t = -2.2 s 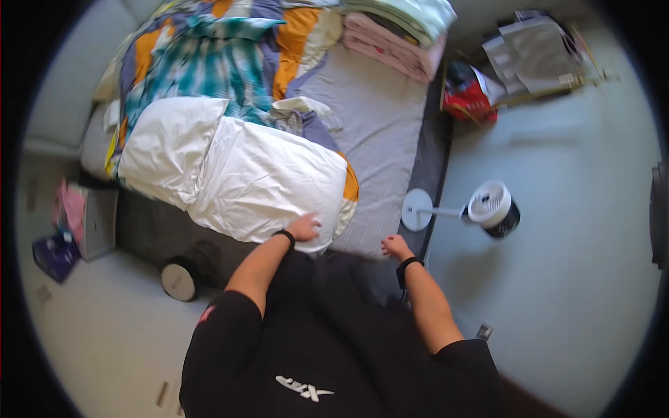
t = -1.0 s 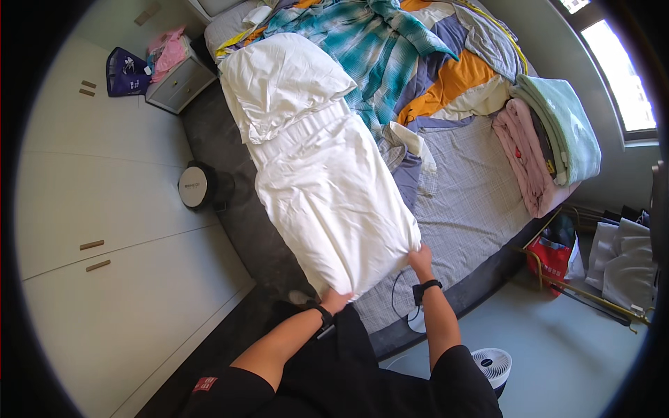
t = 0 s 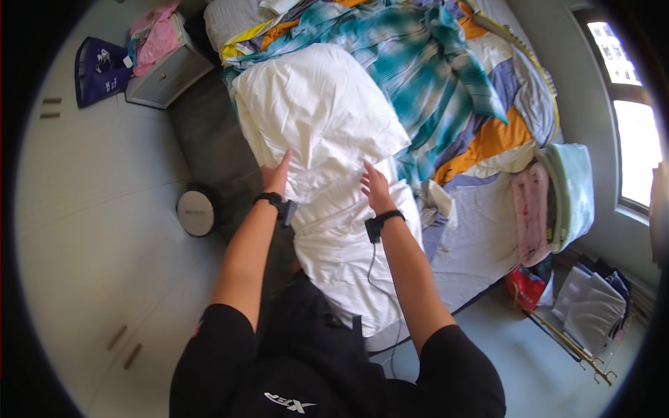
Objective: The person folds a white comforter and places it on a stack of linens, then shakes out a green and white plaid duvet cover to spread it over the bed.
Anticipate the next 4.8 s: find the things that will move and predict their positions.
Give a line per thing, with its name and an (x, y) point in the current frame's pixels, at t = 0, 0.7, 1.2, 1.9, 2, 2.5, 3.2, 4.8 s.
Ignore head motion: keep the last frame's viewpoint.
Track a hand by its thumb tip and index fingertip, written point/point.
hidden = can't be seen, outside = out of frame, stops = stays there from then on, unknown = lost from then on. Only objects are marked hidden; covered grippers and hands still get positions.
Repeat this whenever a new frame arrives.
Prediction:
white comforter: (334, 178) (377, 189) (360, 223) (410, 290) (413, 305) (361, 406) (178, 248) outside
left hand: (288, 154)/(270, 165) (292, 208)/(281, 212) (291, 213)/(270, 202) (332, 258)/(327, 237) (336, 263)/(331, 245) (302, 280)/(310, 251) (220, 229)/(220, 228) (242, 129)/(240, 128)
right hand: (364, 167)/(364, 172) (338, 209)/(345, 211) (365, 252)/(371, 247) (368, 307)/(369, 302) (371, 312)/(372, 304) (369, 334)/(373, 316) (243, 209)/(255, 199) (389, 47)/(387, 55)

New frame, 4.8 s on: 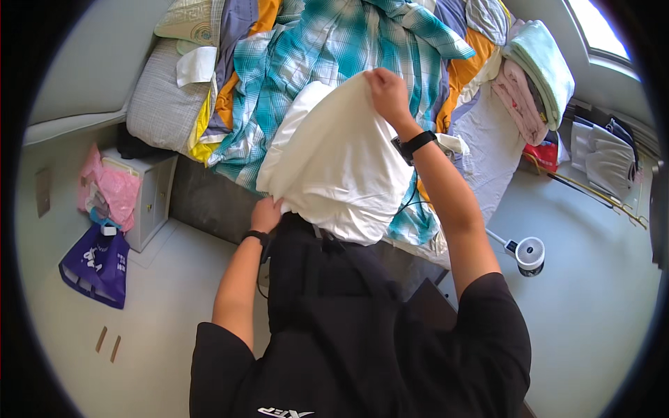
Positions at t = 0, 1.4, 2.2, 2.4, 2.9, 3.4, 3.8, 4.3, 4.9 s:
white comforter: (340, 162) (348, 167) (365, 181) (346, 160) (351, 157) (340, 162) (343, 164) (342, 178) (464, 296)
left hand: (281, 202)/(275, 200) (351, 80)/(343, 76) (429, 125)/(414, 121) (405, 100)/(391, 97) (313, 144)/(309, 106) (301, 135)/(276, 121) (304, 137)/(291, 129) (317, 168)/(307, 162) (439, 320)/(455, 310)
right hand: (369, 74)/(369, 78) (357, 237)/(352, 240) (369, 243)/(362, 234) (365, 221)/(356, 217) (367, 216)/(379, 217) (401, 199)/(396, 203) (407, 176)/(386, 178) (361, 215)/(362, 201) (427, 316)/(435, 299)

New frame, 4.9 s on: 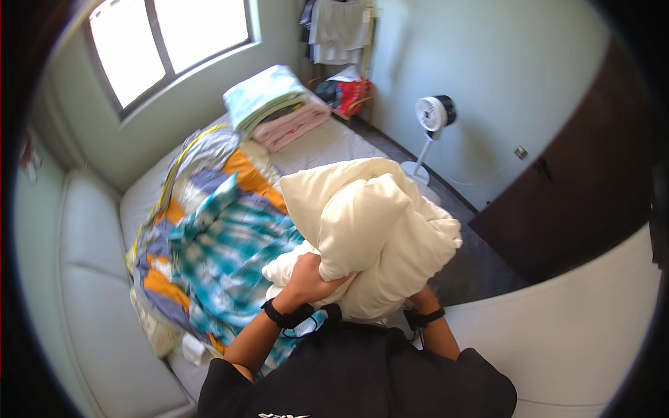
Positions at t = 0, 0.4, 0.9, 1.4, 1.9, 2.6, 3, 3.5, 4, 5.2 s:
white comforter: (368, 235) (446, 245) (489, 226) (519, 168) (470, 122) (420, 130) (405, 90) (398, 75) (357, 88) (273, 89)
left hand: (346, 276)/(346, 258) (417, 274)/(422, 249) (476, 229)/(479, 210) (502, 168)/(504, 163) (473, 128)/(467, 122) (458, 115)/(446, 115) (419, 83)/(412, 87) (399, 74)/(393, 77) (365, 70)/(360, 73) (301, 57)/(290, 62)
right hand: (403, 268)/(398, 254) (476, 293)/(484, 272) (503, 262)/(508, 252) (525, 207)/(527, 204) (504, 127)/(499, 122) (443, 113)/(431, 112) unknown

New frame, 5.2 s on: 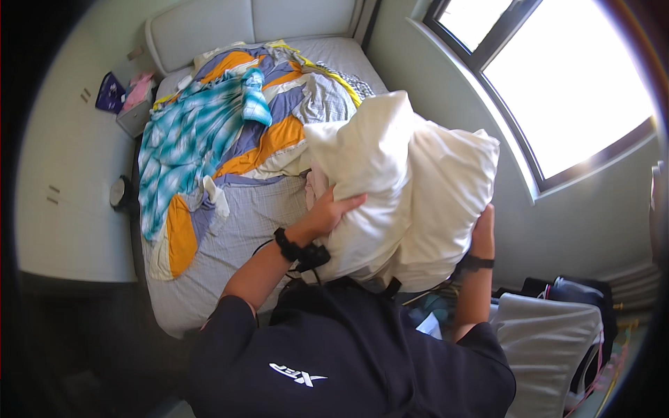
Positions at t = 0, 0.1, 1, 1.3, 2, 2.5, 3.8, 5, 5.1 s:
white comforter: (402, 193) (418, 183) (400, 184) (399, 185) (390, 185) stops
left hand: (365, 203)/(367, 183) (373, 169)/(375, 158) (303, 317)/(298, 324) (296, 271)/(292, 273) (267, 318)/(269, 325) (234, 303)/(237, 307) (175, 200)/(161, 209) (181, 206)/(173, 208) (183, 207)/(179, 208)
right hand: (475, 198)/(465, 190) (489, 177)/(483, 173) (394, 195)/(400, 181) (393, 214)/(397, 195) (345, 230)/(363, 215) (311, 193)/(316, 189) (230, 176)/(233, 163) (236, 172)/(243, 176) (240, 173)/(247, 178)

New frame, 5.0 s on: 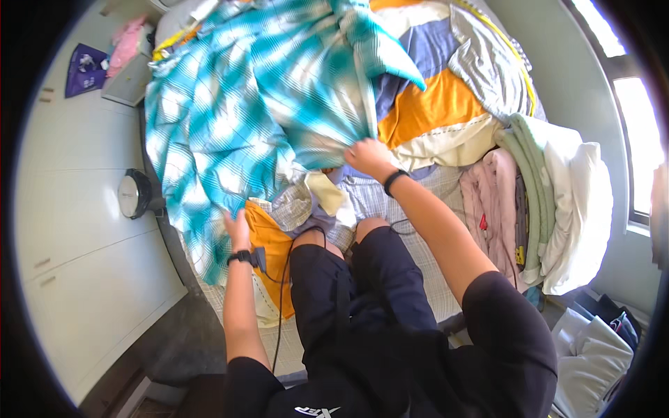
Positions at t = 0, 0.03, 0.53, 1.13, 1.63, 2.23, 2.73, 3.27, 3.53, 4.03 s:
green and white plaid duvet cover: (267, 110) (271, 109) (285, 222) (285, 260) (286, 290) (303, 214) (308, 276) (295, 289) (311, 312) (304, 300)
left hand: (250, 204)/(235, 206) (257, 207)/(248, 207) (318, 245)/(301, 223) (302, 311)/(296, 301) (321, 316)/(318, 305) (280, 304)/(273, 290) (319, 309)/(314, 300) (341, 312)/(347, 296) (369, 325)/(383, 315) (336, 331)/(327, 330)
right hand: (357, 152)/(367, 158) (366, 155)/(375, 162) (348, 280)/(358, 282) (374, 273)/(381, 248) (392, 217)/(395, 210) (451, 248)/(449, 249) (406, 250)/(394, 231) (376, 324)/(352, 313) (396, 331)/(385, 317) (377, 321)/(364, 293)

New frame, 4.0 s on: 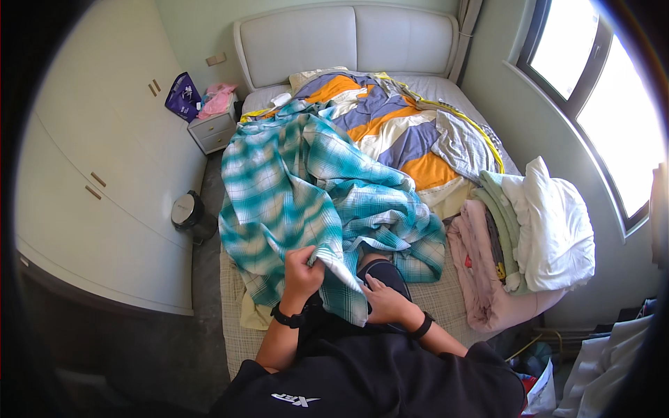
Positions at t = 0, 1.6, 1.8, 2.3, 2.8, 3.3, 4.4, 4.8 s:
green and white plaid duvet cover: (314, 209) (329, 172) (279, 148) (352, 227) (346, 231) (343, 234) (324, 248) (349, 225)
right hand: (364, 319)/(355, 284) (313, 241)/(320, 225) (375, 183)/(382, 173) (411, 253)/(412, 242) (395, 292)/(393, 279) (396, 293)/(390, 290) (392, 292)/(396, 291) (396, 294)/(398, 295)

